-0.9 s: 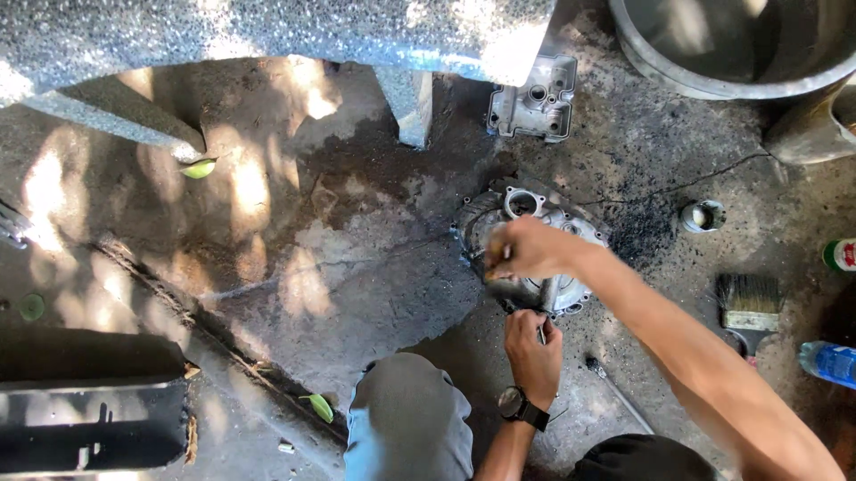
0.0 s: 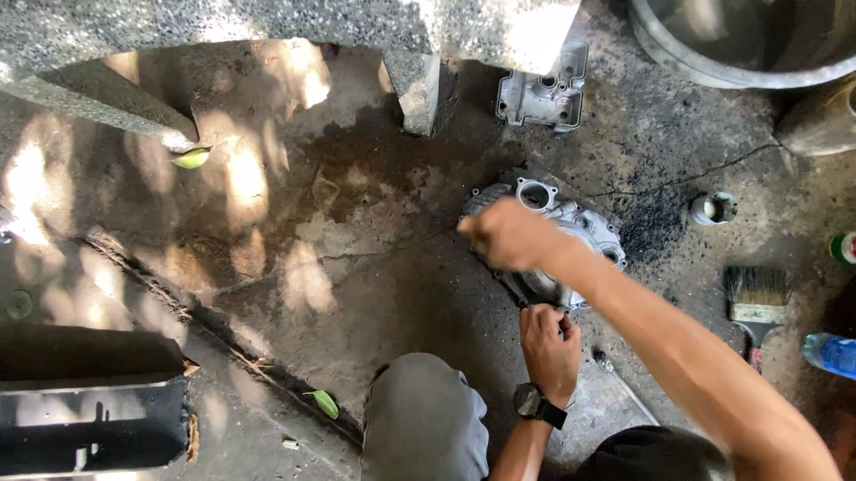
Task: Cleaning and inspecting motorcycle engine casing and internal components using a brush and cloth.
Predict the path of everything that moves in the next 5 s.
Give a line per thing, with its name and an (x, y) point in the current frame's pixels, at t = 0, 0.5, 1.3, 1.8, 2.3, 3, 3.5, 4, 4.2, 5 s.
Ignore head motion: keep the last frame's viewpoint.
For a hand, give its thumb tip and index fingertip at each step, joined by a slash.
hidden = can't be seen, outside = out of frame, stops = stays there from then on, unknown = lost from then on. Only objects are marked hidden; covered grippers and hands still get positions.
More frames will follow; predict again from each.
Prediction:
small wooden-handled brush: (479, 230) (489, 184) (487, 161) (500, 180) (589, 179) (699, 271) (567, 233) (592, 228) (565, 232) (528, 233)
left hand: (565, 320)/(559, 316) (563, 323)/(556, 321) (567, 332)/(559, 329) (571, 338)/(562, 335) (571, 338)/(563, 334) (566, 329)/(557, 326) stops
right hand: (479, 234)/(487, 235) (493, 182)/(486, 176) (480, 179)/(486, 178) (501, 179)/(505, 171) (595, 171)/(603, 169) (694, 281)/(699, 261) (576, 240)/(573, 229) (590, 245)/(574, 235) (578, 234)/(564, 225) (534, 236)/(525, 231)

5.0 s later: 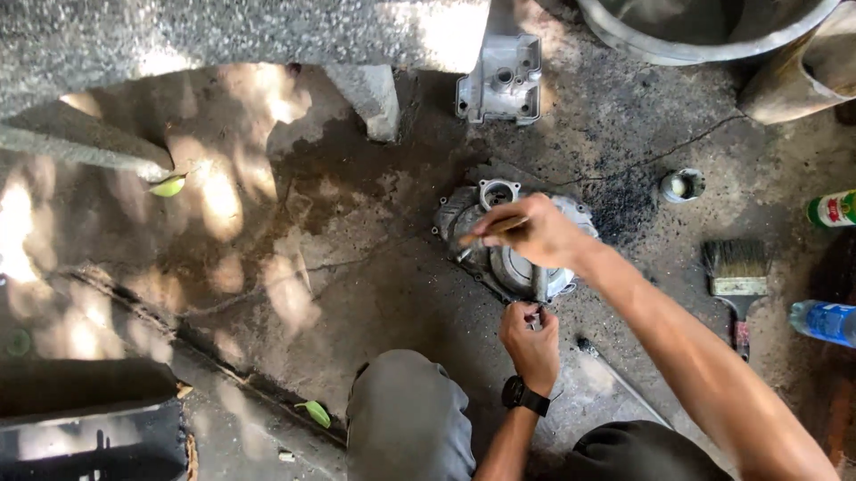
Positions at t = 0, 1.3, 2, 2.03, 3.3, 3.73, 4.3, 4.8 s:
small wooden-handled brush: (490, 230) (596, 270) (623, 333) (622, 333) (663, 321) (658, 323) (698, 279) (686, 218)
left hand: (544, 310)/(535, 312) (547, 306)/(536, 307) (545, 309)/(527, 299) (544, 309)/(526, 300) (527, 317)/(518, 316) stops
right hand: (496, 233)/(487, 229) (609, 262)/(604, 253) (626, 343)/(624, 330) (625, 345)/(623, 332) (658, 322)/(658, 313) (661, 337)/(660, 325) (683, 290)/(688, 277) (679, 223)/(680, 216)

